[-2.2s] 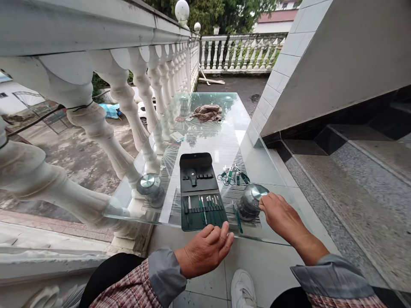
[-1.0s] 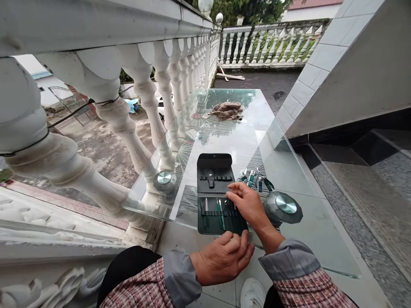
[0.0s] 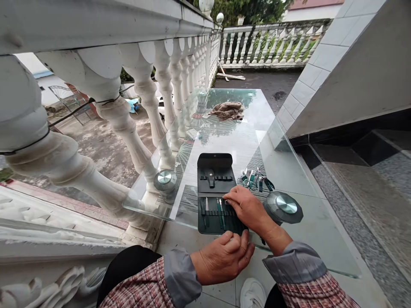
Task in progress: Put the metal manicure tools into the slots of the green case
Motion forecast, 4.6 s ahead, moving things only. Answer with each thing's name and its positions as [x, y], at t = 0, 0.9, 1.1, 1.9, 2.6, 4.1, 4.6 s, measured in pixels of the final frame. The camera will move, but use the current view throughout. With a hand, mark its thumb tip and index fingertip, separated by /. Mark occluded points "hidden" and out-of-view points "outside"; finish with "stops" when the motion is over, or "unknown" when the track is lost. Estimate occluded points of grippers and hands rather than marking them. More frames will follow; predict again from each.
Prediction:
thin green-handled manicure pick: [256, 217] [256, 217] [259, 214] [256, 201] [218, 201] [217, 205] [217, 210]
left hand: [244, 261]/[256, 247] [243, 259]/[256, 247] [243, 257]/[256, 247] [243, 260]/[256, 247] [239, 263]/[248, 251] [235, 258]/[242, 250] [235, 258]/[241, 250]
right hand: [229, 198]/[223, 201] [261, 217]/[269, 221] [261, 220]/[267, 223] [256, 201]/[254, 197] [217, 193]/[217, 186] [214, 193]/[213, 193] [215, 199]/[214, 200]

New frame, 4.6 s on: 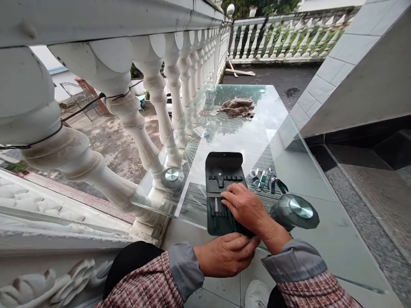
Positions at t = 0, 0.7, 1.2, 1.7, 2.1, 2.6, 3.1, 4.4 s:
narrow green and steel manicure tool: hidden hidden [279, 221] [267, 215] [249, 206] [225, 201] [223, 203] [219, 198]
right hand: [225, 199]/[223, 200] [235, 195]/[228, 192] [283, 213]/[283, 217] [270, 213]/[270, 219] [252, 201]/[252, 204] [223, 192]/[227, 188] [223, 194]/[225, 195] [221, 196]/[214, 193]

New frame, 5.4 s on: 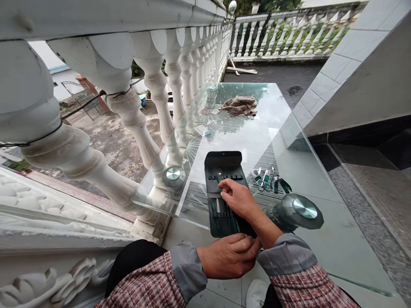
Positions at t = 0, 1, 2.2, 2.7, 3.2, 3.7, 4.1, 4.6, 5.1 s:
narrow green and steel manicure tool: [222, 196] [224, 206] [223, 212] [225, 209] stops
green-handled nail nippers: [284, 185] [284, 185] [284, 185] [284, 185] [284, 185] [284, 185] [279, 181] [281, 181] [276, 185]
right hand: [225, 193]/[219, 189] [234, 194]/[229, 194] [235, 210]/[221, 207] [234, 199]/[223, 199] [233, 197]/[222, 198] [241, 191]/[229, 182] [279, 180]/[279, 180] [281, 181]/[281, 184] [276, 189]/[275, 184]

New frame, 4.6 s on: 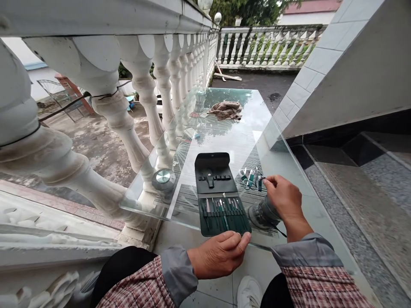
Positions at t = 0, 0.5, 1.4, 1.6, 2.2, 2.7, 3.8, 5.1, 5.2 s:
long flat dark green manicure tool: [280, 231] [280, 231] [280, 231] [280, 231] [280, 231] [280, 231] [259, 223] [217, 240] [217, 241]
right hand: [264, 181]/[264, 183] [260, 188]/[259, 183] [218, 197]/[219, 201] [217, 208]/[218, 214] [218, 238]/[214, 221] [235, 230]/[228, 216] [267, 226]/[263, 231] [233, 266]/[218, 259] [231, 266]/[218, 261]

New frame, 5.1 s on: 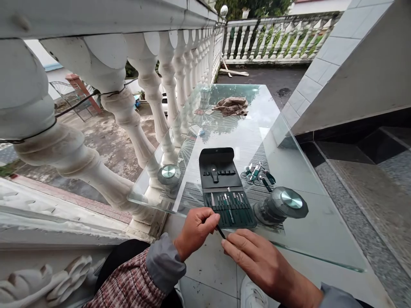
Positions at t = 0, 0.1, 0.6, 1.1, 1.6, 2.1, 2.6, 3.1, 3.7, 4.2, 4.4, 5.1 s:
long flat dark green manicure tool: [220, 231] [221, 232] [225, 224] [220, 220] [219, 213] [217, 209] [217, 208] [217, 207] stops
left hand: [220, 215]/[212, 232] [221, 217]/[213, 233] [210, 204]/[214, 199] [208, 206]/[214, 196] stops
right hand: [235, 255]/[221, 247] [234, 255]/[221, 250] [230, 243]/[226, 244] [223, 237]/[221, 241] [221, 224]/[221, 212] [219, 225]/[219, 216] [217, 232]/[216, 221] [217, 231]/[216, 220] [223, 224]/[221, 208] [218, 230]/[217, 214] [216, 232]/[215, 218] [235, 219]/[232, 208]

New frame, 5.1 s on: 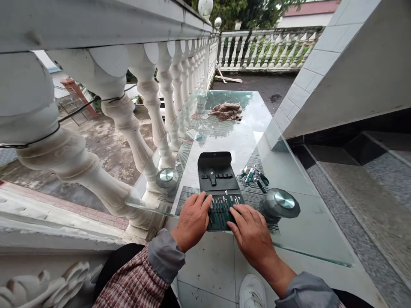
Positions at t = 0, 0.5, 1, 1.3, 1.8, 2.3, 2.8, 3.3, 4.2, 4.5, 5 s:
small metal manicure scissors: hidden hidden [245, 176] [245, 176] [245, 176] [245, 176] [245, 176] [246, 170] [222, 167] [219, 169] [213, 172]
left hand: [206, 210]/[212, 196] [204, 210]/[211, 197] [232, 231]/[234, 215] [233, 234]/[234, 214] [241, 234]/[242, 204] [246, 244]/[247, 211] [248, 244]/[247, 211] [245, 223]/[243, 203] [209, 188]/[217, 167] [209, 188]/[217, 168] [209, 191]/[213, 167]
right hand: [233, 220]/[230, 209] [226, 220]/[224, 207] [266, 185]/[262, 172] [306, 166]/[300, 164] [267, 166]/[265, 166] [247, 177]/[245, 178] [269, 170]/[267, 170] [249, 167]/[249, 165] [225, 161]/[226, 161] [220, 165]/[220, 165] [216, 168]/[212, 166]

